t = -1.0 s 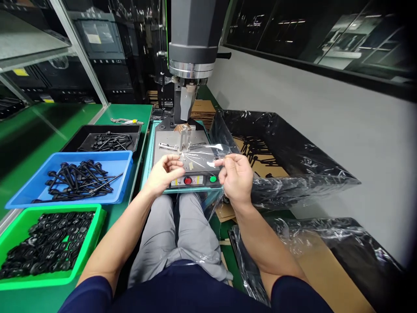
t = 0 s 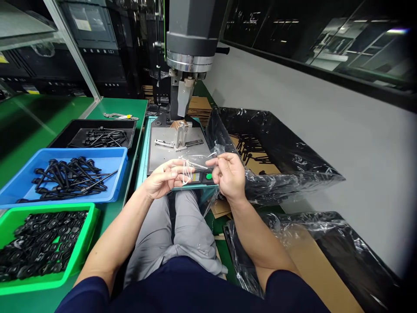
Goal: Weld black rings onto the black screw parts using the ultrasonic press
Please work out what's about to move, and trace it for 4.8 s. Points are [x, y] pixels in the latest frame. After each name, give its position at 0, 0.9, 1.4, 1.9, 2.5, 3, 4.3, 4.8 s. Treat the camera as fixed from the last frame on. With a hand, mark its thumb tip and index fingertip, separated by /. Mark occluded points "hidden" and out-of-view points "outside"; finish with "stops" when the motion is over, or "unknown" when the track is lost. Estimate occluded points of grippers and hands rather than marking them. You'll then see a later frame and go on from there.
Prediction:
clear plastic film: [198, 167] [195, 155] [192, 158] [197, 160] [195, 162] [192, 167] [197, 162] [204, 162]
left hand: [179, 173]/[185, 164] [179, 159]/[180, 153] [182, 159]/[179, 141] [194, 153]/[192, 152] [184, 151]/[183, 148] [180, 151]/[191, 140] [198, 153]/[195, 154] [195, 153]/[192, 155]
right hand: [221, 159]/[221, 160] [213, 162]/[222, 162] [212, 153]/[213, 155] [214, 155]/[215, 156] [214, 155]/[214, 157] [224, 158]/[237, 129] [197, 157]/[200, 144] [218, 164]/[207, 160]

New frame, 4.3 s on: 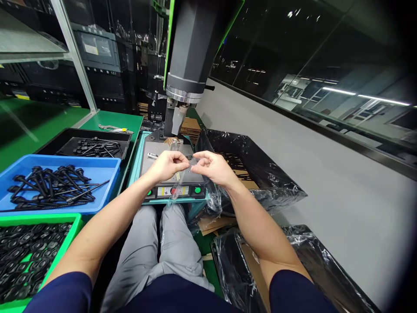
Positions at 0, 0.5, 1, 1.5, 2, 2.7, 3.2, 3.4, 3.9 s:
clear plastic film: [189, 174] [195, 174] [206, 169] [199, 165] [190, 170] [180, 173] [172, 177] stops
left hand: [190, 166]/[188, 167] [188, 166]/[185, 167] [193, 169]/[190, 163] [180, 170]/[178, 169] [151, 184]/[144, 188] [139, 172]/[135, 179] [143, 178]/[138, 180] [140, 178]/[137, 179] [157, 185]/[156, 175]
right hand: [189, 169]/[192, 159] [207, 177]/[197, 172] [211, 163]/[211, 152] [211, 134]/[215, 142] [222, 138]/[229, 144] [217, 136]/[219, 145] [197, 153]/[198, 156] [193, 158]/[195, 159] [191, 165]/[188, 164]

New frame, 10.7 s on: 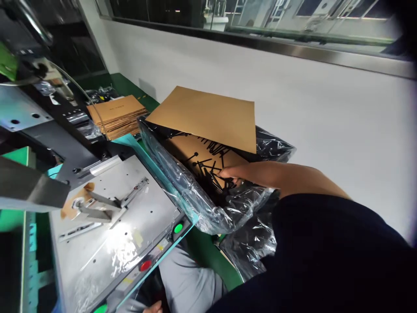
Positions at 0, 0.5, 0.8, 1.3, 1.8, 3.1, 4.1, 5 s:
clear plastic film: [124, 243] [124, 243] [124, 243] [124, 243] [124, 243] [124, 243] [124, 243] [131, 256]
black screw part with ring: hidden outside outside outside outside outside [66, 219] [70, 215]

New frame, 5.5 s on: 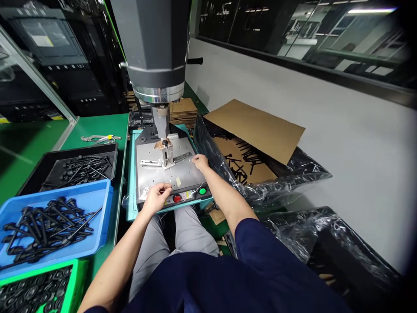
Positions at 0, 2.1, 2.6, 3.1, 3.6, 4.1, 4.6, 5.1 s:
clear plastic film: [177, 174] [165, 147] [165, 150] [164, 149] stops
left hand: [171, 189]/[171, 188] [154, 130]/[148, 134] [156, 129]/[152, 131] unknown

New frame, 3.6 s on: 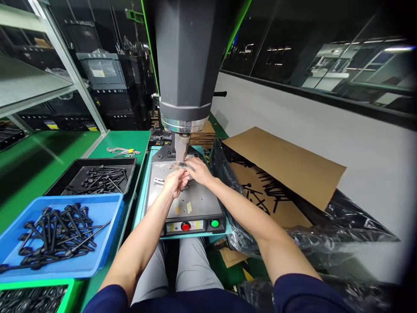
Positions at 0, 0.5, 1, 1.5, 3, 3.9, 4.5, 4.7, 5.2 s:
left hand: [184, 169]/[185, 170] [180, 170]/[178, 174] [179, 174]/[177, 179] [170, 157]/[173, 168] [173, 159]/[169, 163] [170, 170]/[169, 172] [178, 170]/[170, 171] [180, 176]/[175, 177] [180, 180]/[176, 181]
right hand: [187, 168]/[182, 164] [186, 169]/[183, 171] [191, 156]/[186, 158] [182, 161]/[181, 166] [182, 161]/[181, 164] [182, 161]/[179, 164] [191, 176]/[191, 162] [197, 172]/[194, 169] [201, 171]/[196, 166]

